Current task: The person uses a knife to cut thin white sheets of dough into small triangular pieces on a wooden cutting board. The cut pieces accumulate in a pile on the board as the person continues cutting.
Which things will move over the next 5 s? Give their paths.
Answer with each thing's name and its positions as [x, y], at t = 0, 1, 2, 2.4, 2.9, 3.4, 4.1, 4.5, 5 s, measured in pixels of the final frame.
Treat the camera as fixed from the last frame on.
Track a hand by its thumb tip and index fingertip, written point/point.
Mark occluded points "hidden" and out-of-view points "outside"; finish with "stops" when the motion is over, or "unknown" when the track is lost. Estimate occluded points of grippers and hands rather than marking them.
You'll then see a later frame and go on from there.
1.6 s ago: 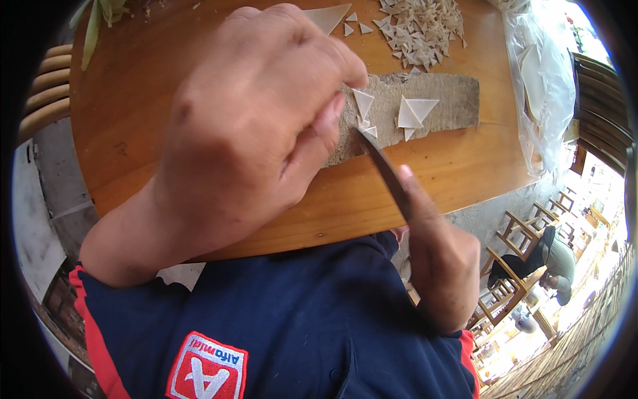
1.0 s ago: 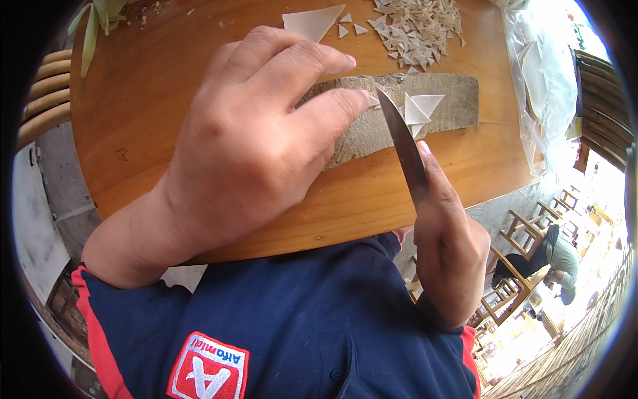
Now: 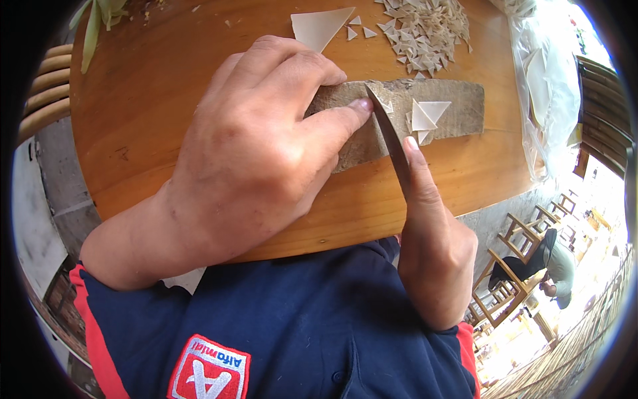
kitchen knife: [396, 152] [404, 170] [385, 153] [406, 163] [447, 169] [443, 177] [418, 159] [411, 157] [407, 167]
small white dough triangle: [380, 101] [392, 90] [392, 90] [392, 90] [392, 90] [392, 82] [378, 111] [376, 112] [369, 120]
left hand: [294, 130]/[355, 106] [307, 131]/[353, 102] [305, 137]/[342, 113] [310, 133]/[344, 112] [370, 99]/[383, 71] [387, 78]/[369, 76] [359, 118]/[361, 102] [349, 121]/[354, 108] [330, 126]/[356, 110]
right hand: [415, 214]/[408, 140] [429, 225]/[417, 161] [410, 222]/[398, 147] [419, 221]/[416, 157] [452, 216]/[451, 163] [444, 213]/[447, 172] [423, 203]/[427, 146] [428, 199]/[419, 153] [417, 216]/[417, 161]

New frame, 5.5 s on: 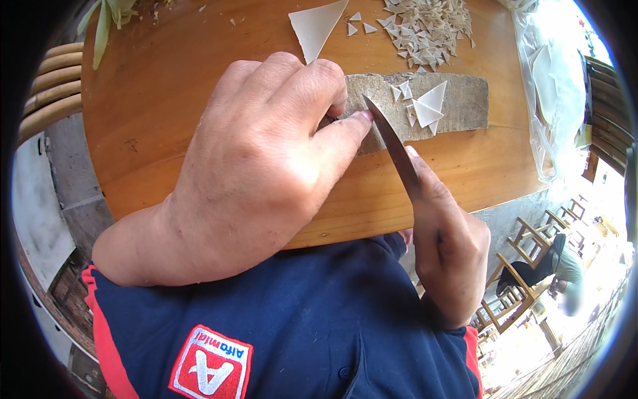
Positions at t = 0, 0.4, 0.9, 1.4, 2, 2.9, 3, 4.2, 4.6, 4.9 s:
kitchen knife: [401, 160] [399, 160] [440, 136] [489, 160] [445, 166] [407, 164] [405, 162] [400, 184] [415, 177] [413, 177]
medium white dough triangle: [426, 116] [426, 116] [431, 110] [437, 104] [387, 107] [379, 118] [379, 119] [379, 129] [380, 128] [384, 130]
left hand: [322, 137]/[356, 121] [316, 143]/[353, 119] [320, 119]/[350, 106] [422, 111]/[449, 95] [365, 112]/[384, 95] [331, 148]/[379, 120] [330, 148]/[379, 122] [332, 167]/[366, 125] [335, 179]/[367, 132] [337, 183]/[373, 138]
right hand: [420, 209]/[412, 146] [420, 215]/[412, 145] [455, 177]/[450, 130] [487, 188]/[494, 152] [447, 199]/[452, 159] [424, 217]/[417, 151] [424, 214]/[419, 148] [428, 240]/[418, 177] [436, 231]/[426, 168] [433, 234]/[424, 170]

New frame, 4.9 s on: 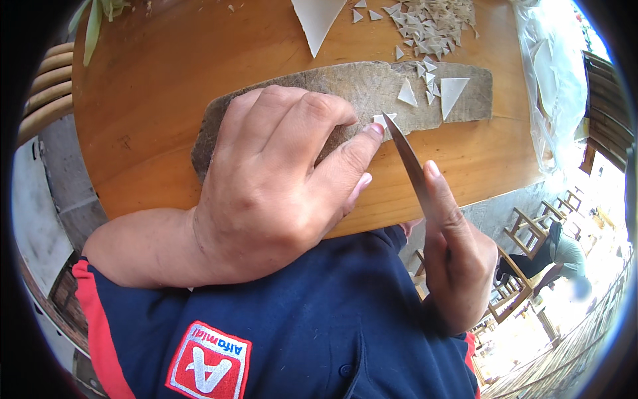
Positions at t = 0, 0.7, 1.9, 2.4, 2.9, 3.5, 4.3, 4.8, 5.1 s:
kitchen knife: [414, 170] [416, 150] [417, 161] [422, 162] [412, 147] [408, 140] [435, 163] [426, 156] [420, 153]
left hand: [334, 177]/[373, 129] [334, 167]/[372, 127] [330, 159]/[376, 105] [329, 159]/[368, 114] [323, 164]/[366, 124] [316, 160]/[366, 122] [347, 157]/[391, 110] [339, 154]/[391, 117] [334, 157]/[389, 118]
right hand: [434, 228]/[426, 163] [452, 198]/[427, 148] [452, 212]/[431, 158] [462, 218]/[437, 162] [459, 199]/[428, 147] [464, 194]/[425, 142] [459, 215]/[447, 158] [446, 211]/[440, 141] [441, 214]/[430, 144]

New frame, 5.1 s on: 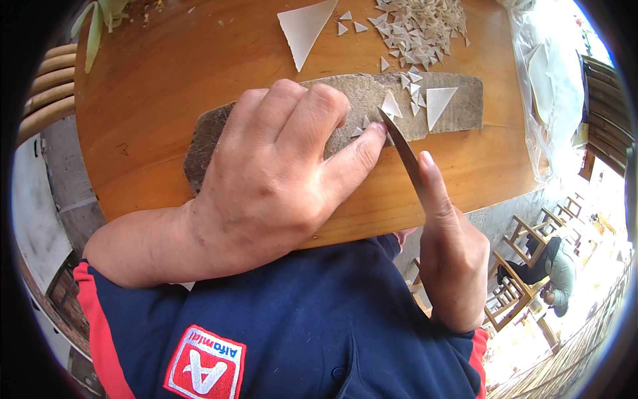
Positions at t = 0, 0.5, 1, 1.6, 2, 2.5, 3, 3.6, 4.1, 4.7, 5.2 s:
kitchen knife: [410, 163] [421, 170] [390, 165] [388, 166] [388, 165] [387, 164] [386, 163] [386, 160] [398, 130] [425, 138] [488, 141]
small white dough triangle: [391, 105] [391, 105] [391, 105] [380, 97] [388, 107] [388, 107] [388, 107] [390, 104] [358, 97] [361, 110] hidden
left hand: [323, 167]/[375, 129] [330, 164]/[372, 125] [323, 128]/[351, 100] [361, 93]/[377, 74] [364, 96]/[368, 80] [374, 76]/[380, 61] [375, 68]/[368, 50] [364, 95]/[359, 77] [310, 112]/[306, 104] [339, 123]/[351, 117] [339, 121]/[350, 104]
right hand: [431, 224]/[418, 154] [448, 220]/[434, 166] [430, 223]/[408, 163] [420, 224]/[407, 156] [419, 221]/[408, 155] [420, 218]/[405, 156] [417, 216]/[404, 158] [426, 211]/[408, 155] [442, 188]/[421, 135] [437, 169]/[422, 122] [497, 168]/[466, 116]

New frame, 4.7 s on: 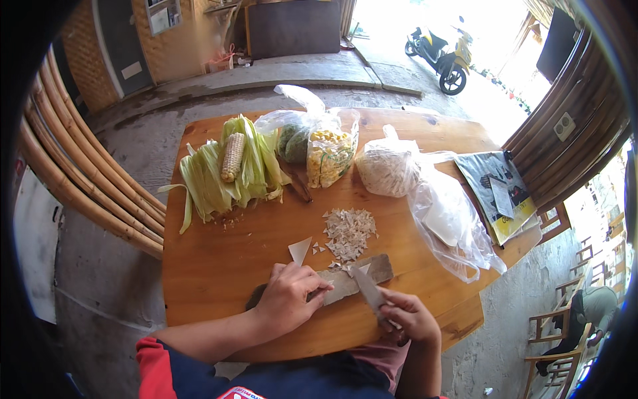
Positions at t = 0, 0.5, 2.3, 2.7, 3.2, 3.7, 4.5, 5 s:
kitchen knife: [371, 293] [405, 281] [361, 306] [362, 310] [360, 305] [361, 301] [377, 303] [373, 301]
left hand: [323, 294]/[328, 290] [322, 292]/[326, 284] [309, 334]/[326, 293] [311, 340]/[324, 295] [312, 338]/[325, 294] [311, 337]/[324, 294] [314, 330]/[326, 285] [315, 327]/[327, 290]
right hand: [380, 307]/[369, 286] [413, 290]/[391, 274] [389, 327]/[366, 300] [388, 329]/[369, 305] [389, 322]/[367, 300] [401, 319]/[361, 292] [400, 319]/[380, 298] [398, 315]/[378, 295]

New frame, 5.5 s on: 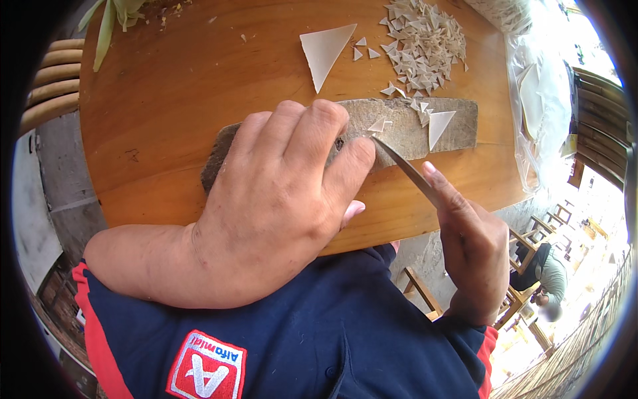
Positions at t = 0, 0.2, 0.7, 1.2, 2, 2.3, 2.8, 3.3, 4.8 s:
kitchen knife: [414, 176] [425, 175] [428, 169] [435, 164] [420, 166] [412, 166] [406, 168] [400, 184] [462, 160]
large white dough triangle: [439, 125] [439, 125] [439, 125] [439, 125] [439, 125] [439, 125] [439, 125] [439, 125] [447, 106]
left hand: [332, 205]/[366, 145] [334, 203]/[369, 140] [334, 197]/[370, 135] [332, 191]/[367, 133] [327, 189]/[371, 133] [326, 189]/[369, 131] [324, 183]/[368, 129] [324, 166]/[364, 124] [360, 165]/[413, 135]
right hand: [449, 213]/[431, 171] [452, 213]/[437, 166] [445, 217]/[438, 158] [454, 209]/[445, 158] [446, 207]/[432, 158] [441, 205]/[423, 161] [433, 220]/[420, 156] [429, 227]/[419, 175] [478, 186]/[470, 150]

